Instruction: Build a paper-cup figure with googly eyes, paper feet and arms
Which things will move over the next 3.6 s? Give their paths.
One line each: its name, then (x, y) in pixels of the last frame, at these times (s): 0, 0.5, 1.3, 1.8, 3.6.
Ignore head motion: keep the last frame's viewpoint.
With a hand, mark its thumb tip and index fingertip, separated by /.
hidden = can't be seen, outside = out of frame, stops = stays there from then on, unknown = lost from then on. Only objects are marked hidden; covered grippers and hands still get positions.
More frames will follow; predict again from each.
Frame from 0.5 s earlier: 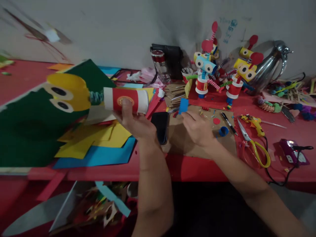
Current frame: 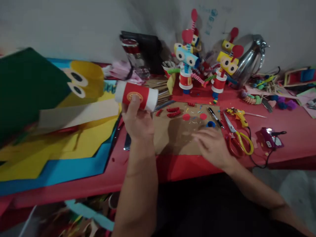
paper-cup figure with yellow head, no arms: (123, 92) (186, 109) (183, 106) (191, 107) (187, 107)
flat blue paper strip: (150, 101) (137, 99) stops
yellow hot glue gun: (239, 115) (239, 115) (259, 114) (233, 126) (226, 128)
left hand: (138, 96)/(132, 96) (194, 117)/(187, 106) (182, 103)/(182, 104) (185, 101)/(191, 104) (175, 100)/(188, 101)
right hand: (198, 137)/(190, 137) (239, 133)/(238, 128) (251, 123)/(255, 122) (226, 138)/(225, 133) (223, 133)/(218, 140)

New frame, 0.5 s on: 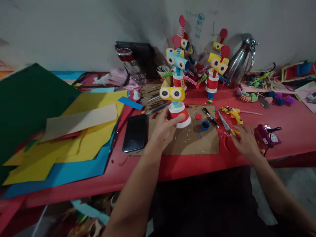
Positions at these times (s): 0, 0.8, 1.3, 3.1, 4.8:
yellow hot glue gun: (234, 115) (250, 110) (223, 124) (216, 125) (219, 121)
left hand: (185, 117)/(179, 107) (173, 104)/(173, 106) (176, 102)/(182, 104) (166, 102)/(180, 102) (170, 102)/(181, 102)
right hand: (233, 131)/(232, 126) (242, 120)/(247, 119) (215, 136)/(215, 131) (212, 132)/(209, 139) (214, 128)/(211, 138)

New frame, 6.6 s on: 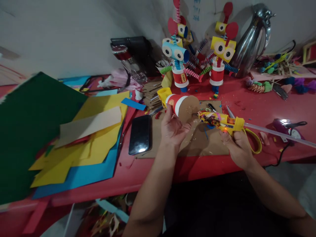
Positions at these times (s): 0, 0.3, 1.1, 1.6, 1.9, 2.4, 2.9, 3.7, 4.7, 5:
blue paper ring: (210, 126) (210, 126) (210, 126) (210, 118) (203, 111) (199, 112) (198, 111) (214, 125) (211, 127) (211, 127)
yellow hot glue gun: (226, 123) (229, 117) (249, 99) (249, 103) (249, 103) (249, 103) (249, 103) (249, 103) (256, 93) (252, 97)
left hand: (167, 99)/(177, 97) (168, 99)/(178, 99) (176, 102)/(175, 100) (166, 99)/(173, 101) (167, 100)/(177, 103) (168, 100)/(179, 103) (168, 100)/(180, 100) (169, 101)/(176, 99) (181, 104)/(181, 105) (181, 103)/(181, 102)
right hand: (221, 130)/(224, 143) (224, 124)/(224, 135) (245, 105)/(248, 106) (208, 123)/(202, 115) (197, 117)/(198, 106) (196, 119)/(194, 108) (194, 118)/(191, 107) (211, 128)/(208, 122) (247, 110)/(252, 103) (242, 112)/(250, 105)

